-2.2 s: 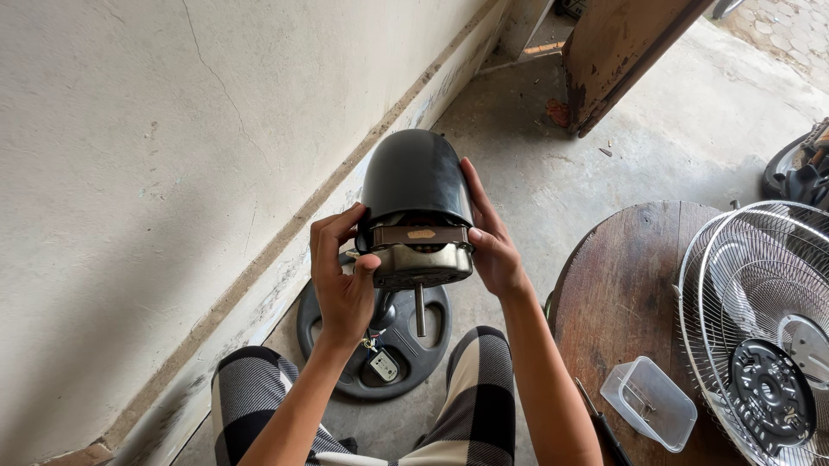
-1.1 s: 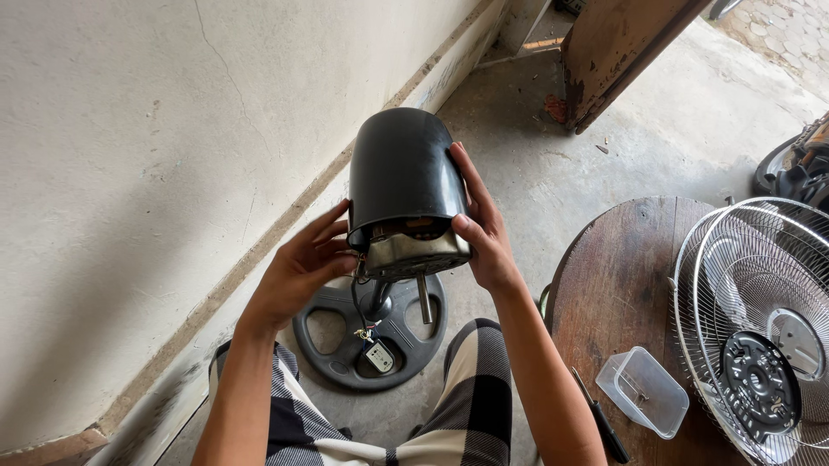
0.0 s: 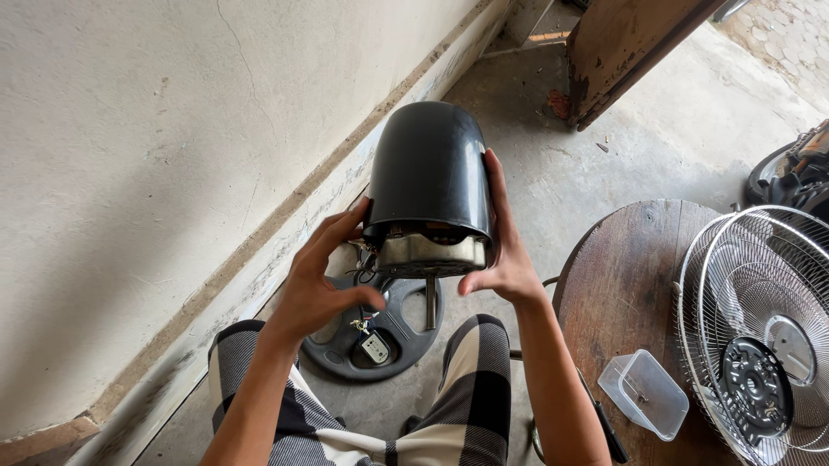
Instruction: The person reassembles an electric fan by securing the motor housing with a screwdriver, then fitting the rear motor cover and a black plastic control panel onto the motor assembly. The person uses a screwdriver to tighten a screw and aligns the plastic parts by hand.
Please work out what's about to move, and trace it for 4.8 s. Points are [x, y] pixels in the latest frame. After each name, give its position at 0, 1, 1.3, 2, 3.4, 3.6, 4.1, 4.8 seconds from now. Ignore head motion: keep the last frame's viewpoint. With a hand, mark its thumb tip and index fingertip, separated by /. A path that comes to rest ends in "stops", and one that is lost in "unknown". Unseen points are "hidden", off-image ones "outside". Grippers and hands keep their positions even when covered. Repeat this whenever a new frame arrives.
left hand: [383, 309]/[364, 207] [392, 280]/[363, 228] [367, 282]/[361, 248] [379, 282]/[365, 265] [373, 241]/[375, 221] [372, 239]/[380, 222] [365, 255]/[365, 240] [376, 274]/[364, 230]
right hand: [457, 296]/[494, 153] [438, 270]/[488, 160] [443, 269]/[487, 159] [462, 252]/[490, 167] [496, 239]/[501, 181] [491, 240]/[498, 179] [491, 232]/[488, 178] [496, 230]/[487, 183]

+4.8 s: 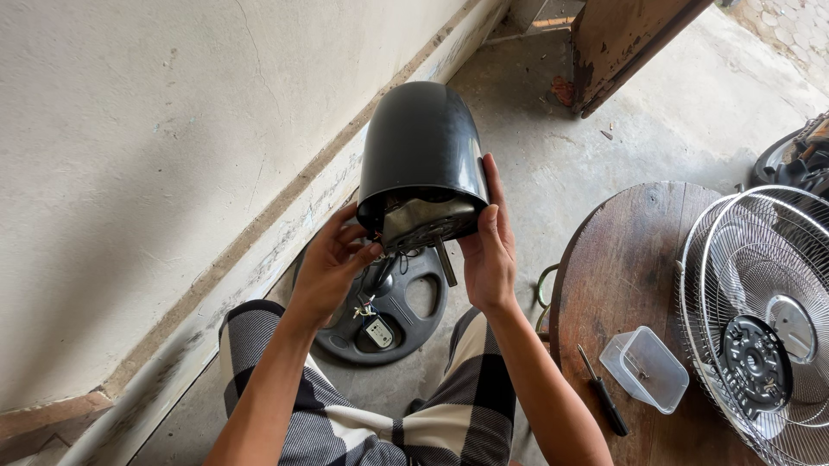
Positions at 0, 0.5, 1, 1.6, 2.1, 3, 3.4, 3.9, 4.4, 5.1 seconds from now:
black domed motor cover: [421, 144] [423, 151] [424, 159] [430, 157] [424, 159] [434, 167] [425, 162] [433, 166] [422, 166] [424, 181]
metal fan motor with shaft: [427, 223] [430, 227] [426, 232] [434, 223] [424, 225] [426, 231] [422, 226] [432, 234] [420, 233] [421, 252]
left hand: [378, 252]/[367, 210] [385, 260]/[368, 227] [387, 246]/[373, 228] [413, 245]/[371, 182] [388, 223]/[363, 183] [375, 219]/[368, 192] [367, 235]/[354, 199] [405, 258]/[374, 209] [383, 224]/[363, 192] [382, 234]/[358, 188]
right hand: [496, 206]/[488, 162] [502, 210]/[491, 165] [504, 220]/[494, 174] [504, 213]/[494, 166] [463, 224]/[490, 173] [463, 239]/[500, 192] [469, 233]/[498, 180] [477, 232]/[500, 180] [460, 232]/[487, 183] [463, 242]/[490, 196]

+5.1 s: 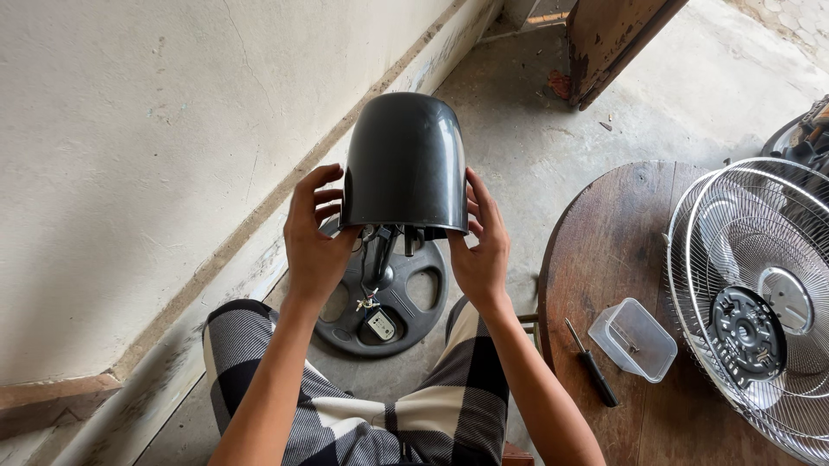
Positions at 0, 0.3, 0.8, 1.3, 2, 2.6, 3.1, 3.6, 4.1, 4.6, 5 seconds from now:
black domed motor cover: [405, 163] [407, 164] [408, 149] [404, 146] [403, 151] [401, 147] [403, 149] [406, 141] stops
metal fan motor with shaft: [407, 232] [408, 232] [409, 218] [406, 211] [403, 219] [396, 212] [402, 211] [407, 203] stops
left hand: [368, 216]/[341, 171] [380, 216]/[357, 153] [403, 196]/[375, 117] [406, 204]/[374, 115] [403, 246]/[376, 260] [410, 243]/[422, 245] [395, 250]/[401, 268] [382, 192]/[363, 124] [374, 191]/[355, 127] [374, 209]/[368, 200] [371, 209]/[363, 231]
right hand: [448, 222]/[471, 174] [446, 221]/[471, 167] [403, 218]/[443, 130] [401, 212]/[435, 123] [415, 217]/[440, 129] [414, 205]/[435, 123] [425, 206]/[444, 124] [441, 196]/[467, 138] [440, 193]/[459, 136] [435, 199]/[471, 146] [434, 198]/[466, 151]

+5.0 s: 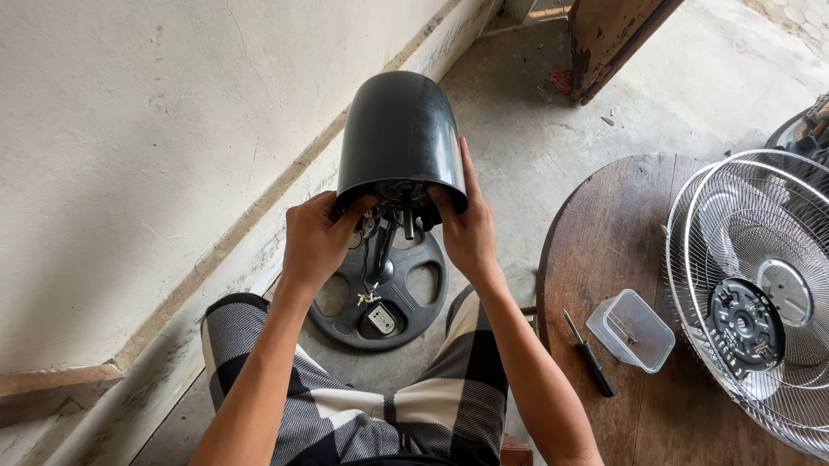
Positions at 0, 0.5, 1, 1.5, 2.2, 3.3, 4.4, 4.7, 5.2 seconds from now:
left hand: [369, 201]/[361, 224] [368, 210]/[359, 218] [367, 204]/[357, 208] [364, 204]/[354, 207] [401, 194]/[383, 126] [406, 185]/[386, 113] [384, 185]/[342, 133] [378, 184]/[342, 135] [378, 192]/[336, 149]
right hand: [432, 190]/[464, 143] [433, 195]/[467, 144] [428, 203]/[462, 153] [428, 205]/[461, 155] [424, 197]/[451, 134] [410, 189]/[429, 112] [425, 188]/[460, 115] [427, 187]/[455, 110] [427, 205]/[476, 129]

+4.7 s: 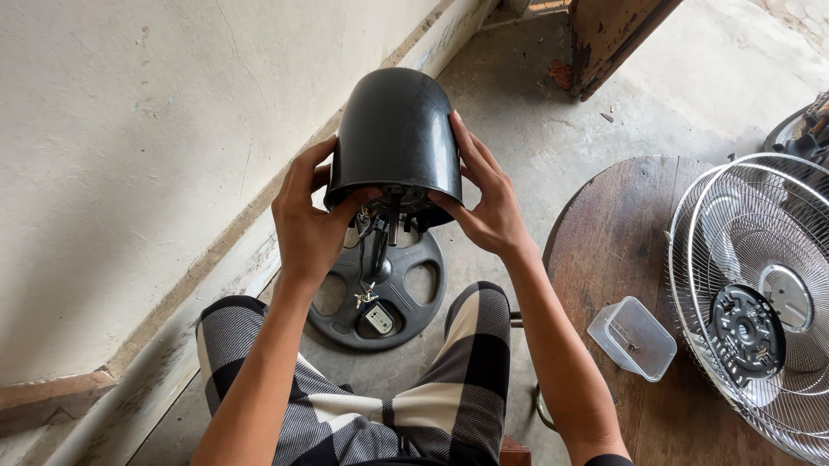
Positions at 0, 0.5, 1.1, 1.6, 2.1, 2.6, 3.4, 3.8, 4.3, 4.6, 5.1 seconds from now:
black domed motor cover: [395, 133] [400, 143] [399, 139] [398, 141] [402, 142] [420, 156] stops
metal fan motor with shaft: [395, 197] [397, 208] [411, 215] stops
left hand: [376, 192]/[339, 143] [376, 201]/[333, 157] [413, 250]/[331, 167] [410, 250]/[330, 174] [409, 262]/[326, 182] [462, 295]/[431, 242] [711, 409]/[732, 367] [751, 385]/[760, 346] [735, 356]/[745, 310] [716, 358]/[729, 309] [716, 355]/[722, 310]
right hand: [426, 195]/[456, 116] [426, 213]/[477, 136] [440, 202]/[463, 138] [439, 203]/[461, 139] [444, 216]/[470, 158] [495, 297]/[518, 238] [730, 426]/[782, 391] [764, 416]/[794, 390] [752, 388]/[771, 360] [740, 388]/[752, 363] [741, 386]/[756, 363]

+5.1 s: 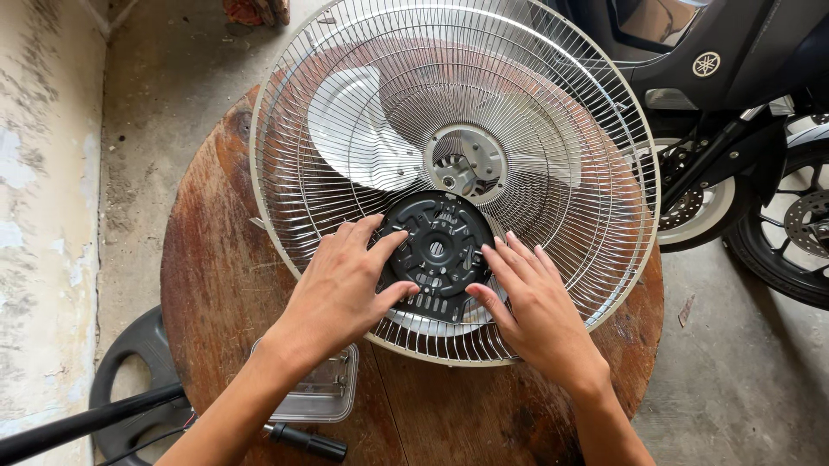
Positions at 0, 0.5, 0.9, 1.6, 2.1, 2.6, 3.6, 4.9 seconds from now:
black perforated round plate: [435, 249] [405, 239] [272, 335] outside outside outside outside outside
left hand: [413, 292]/[398, 230] [358, 265]/[353, 212] [187, 369]/[143, 324] outside outside outside outside outside
right hand: [474, 292]/[487, 245] [453, 291]/[479, 224] [384, 339]/[408, 275] outside outside outside outside outside

